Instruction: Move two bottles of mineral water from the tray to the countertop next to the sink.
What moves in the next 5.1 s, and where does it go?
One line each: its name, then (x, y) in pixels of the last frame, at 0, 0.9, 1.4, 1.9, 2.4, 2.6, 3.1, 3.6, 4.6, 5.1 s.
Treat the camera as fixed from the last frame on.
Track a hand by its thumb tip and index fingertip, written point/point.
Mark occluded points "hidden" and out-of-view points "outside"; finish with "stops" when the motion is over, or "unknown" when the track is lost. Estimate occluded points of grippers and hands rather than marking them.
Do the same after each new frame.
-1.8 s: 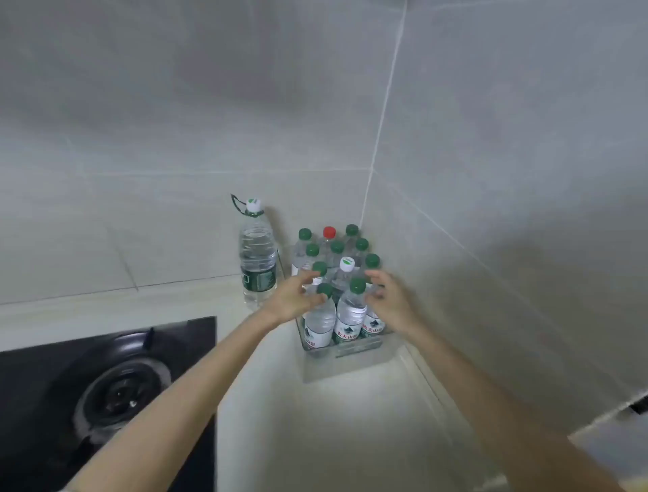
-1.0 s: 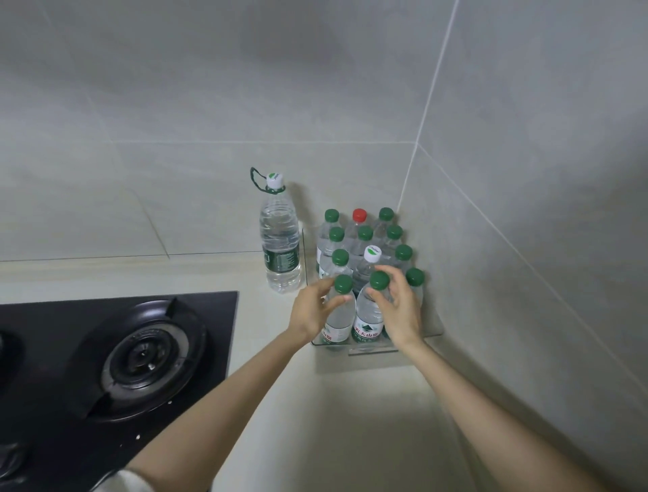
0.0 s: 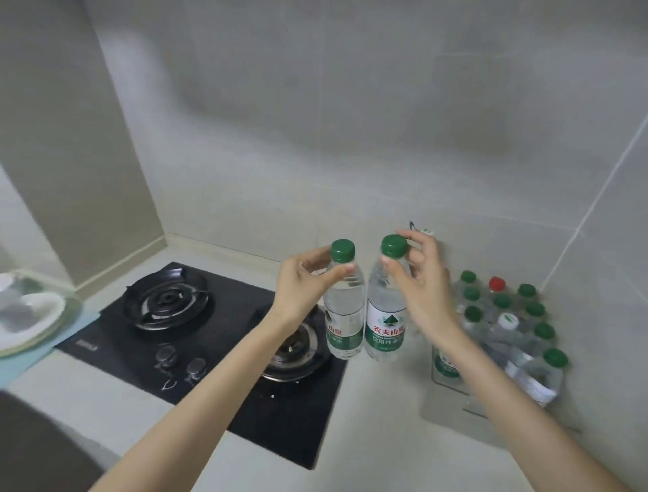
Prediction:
green-capped water bottle: (344, 302) outside outside hidden hidden hidden hidden hidden hidden hidden
green-capped water bottle: (387, 300) outside outside hidden hidden hidden hidden hidden hidden hidden
left hand: (353, 266)/(345, 245) outside outside unknown
right hand: (382, 260)/(394, 234) outside outside unknown

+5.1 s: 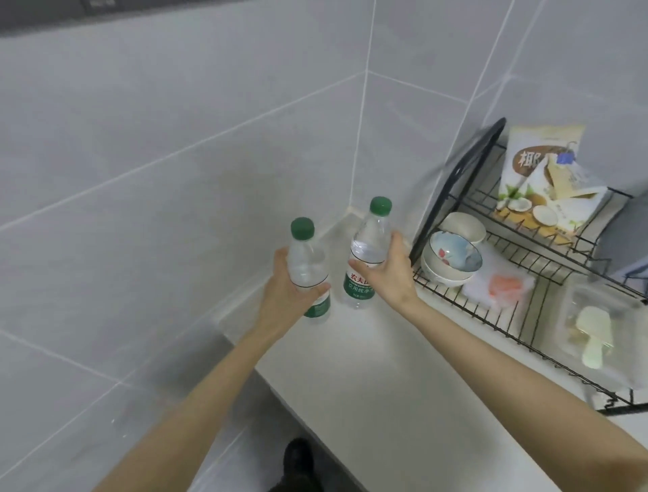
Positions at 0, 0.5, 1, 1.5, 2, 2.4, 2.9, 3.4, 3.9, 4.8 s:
green-capped water bottle: (309, 271) (305, 242) (322, 223) (338, 213) (339, 212) (337, 210) (340, 217) (340, 217) hidden hidden
green-capped water bottle: (368, 254) (353, 211) (358, 198) (360, 200) (360, 200) (360, 200) (360, 200) (360, 200) hidden hidden
left hand: (330, 285)/(299, 253) (319, 254)/(298, 226) (334, 236)/(313, 207) (351, 223)/(330, 198) (356, 225)/(331, 199) (338, 217)/(322, 190) (390, 283)/(390, 253) (626, 425)/(638, 383) unknown
right hand: (351, 259)/(380, 236) (338, 218)/(364, 198) (339, 210)/(364, 188) (372, 223)/(374, 207) (377, 223)/(379, 208) (380, 227)/(382, 209) (460, 309)/(457, 285) outside unknown

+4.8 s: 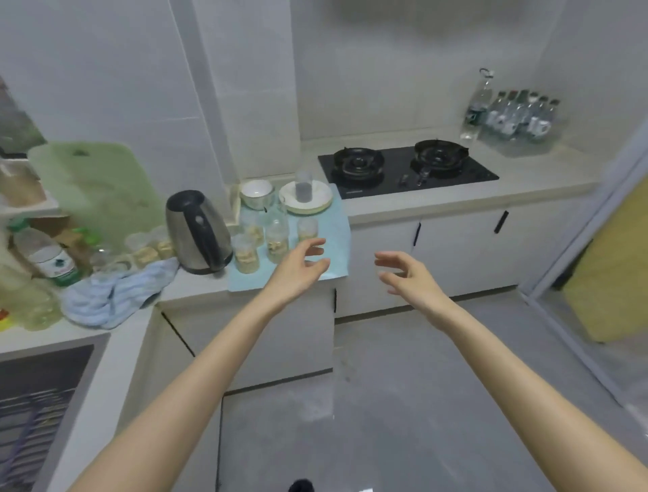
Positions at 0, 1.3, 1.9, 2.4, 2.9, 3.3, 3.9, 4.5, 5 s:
green-capped water bottle: (543, 122) (543, 122) (543, 122) (545, 121) (538, 129) (541, 116) (526, 82) (498, 103) (496, 112)
left hand: (327, 256)/(325, 238) (543, 118)/(540, 113) (536, 112)/(529, 108) (524, 123)/(510, 119) (523, 125)/(511, 117) (530, 121)/(517, 110) (544, 84)/(532, 71) (521, 100)/(507, 89) (519, 106)/(504, 96)
right hand: (380, 271)/(375, 253) (585, 134)/(583, 128) (578, 114)/(578, 107) (551, 112)/(556, 106) (540, 121)/(550, 112) (545, 107)/(550, 100) (544, 67)/(545, 60) (510, 118)/(512, 111) (504, 128)/(507, 122)

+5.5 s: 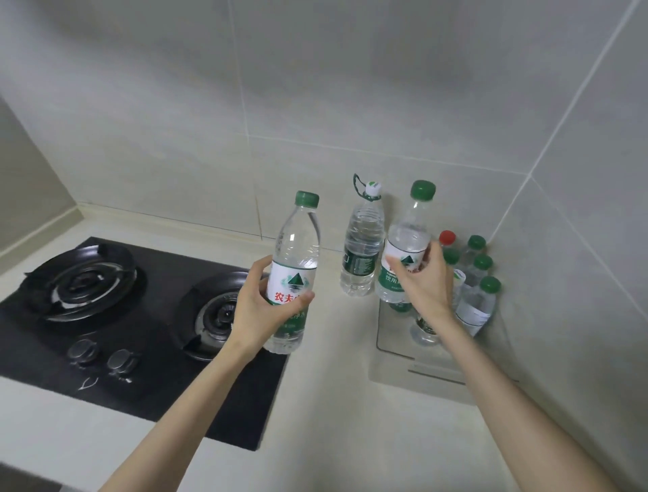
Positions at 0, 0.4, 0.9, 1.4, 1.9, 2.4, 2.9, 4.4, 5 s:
green-capped water bottle: (293, 273) (203, 290) outside hidden hidden hidden hidden hidden hidden
green-capped water bottle: (406, 246) (306, 243) (22, 382) hidden hidden hidden hidden hidden hidden
left hand: (311, 299)/(282, 262) (239, 309)/(196, 278) outside unknown
right hand: (387, 258)/(412, 240) (294, 263)/(307, 240) outside/(12, 375) unknown

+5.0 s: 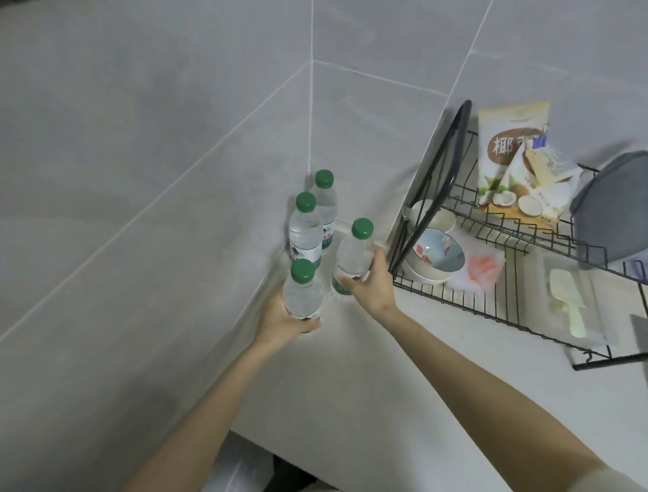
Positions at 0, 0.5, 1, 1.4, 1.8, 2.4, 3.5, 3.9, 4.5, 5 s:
green-capped water bottle: (303, 295) (303, 296) (315, 285) (343, 267) (344, 251) (344, 247) (357, 320) hidden hidden hidden
green-capped water bottle: (353, 259) (352, 222) (352, 213) (352, 213) (352, 213) (352, 213) (352, 213) hidden hidden hidden
left hand: (317, 325)/(309, 301) (317, 326)/(298, 293) (332, 315)/(314, 291) (351, 300)/(337, 277) (344, 290)/(344, 291) (335, 283)/(333, 281) (566, 465)/(578, 427) outside unknown
right hand: (340, 278)/(363, 250) (335, 240)/(363, 219) (356, 246)/(360, 227) (348, 251)/(339, 229) (352, 234)/(342, 217) (357, 229)/(347, 205) outside outside unknown

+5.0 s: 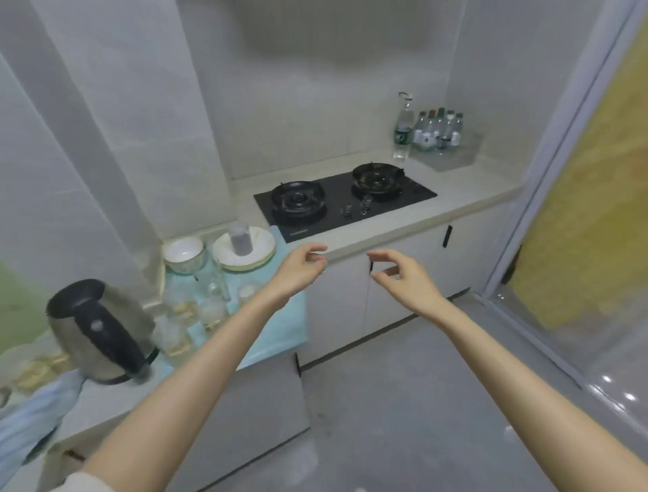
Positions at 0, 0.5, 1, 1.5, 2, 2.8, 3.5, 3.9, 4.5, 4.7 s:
white-capped small water bottle: (440, 130) (440, 130) (440, 130) (440, 130) (440, 130) (448, 132) (442, 107) (420, 125) (414, 132) (414, 126)
left hand: (323, 260)/(328, 247) (420, 177)/(424, 170) (461, 137)/(461, 133) (455, 125)/(454, 122) (449, 133)/(439, 129) (447, 136)/(436, 129) (453, 111)/(439, 100) (435, 123)/(420, 114) (430, 127)/(415, 122) (430, 121)/(416, 116)
right hand: (375, 271)/(367, 252) (455, 194)/(453, 184) (490, 144)/(487, 136) (481, 124)/(479, 118) (462, 122)/(461, 117) (446, 121)/(446, 115) (453, 79)/(451, 76) (432, 121)/(432, 117) (426, 127)/(428, 121) (428, 114)/(431, 109)

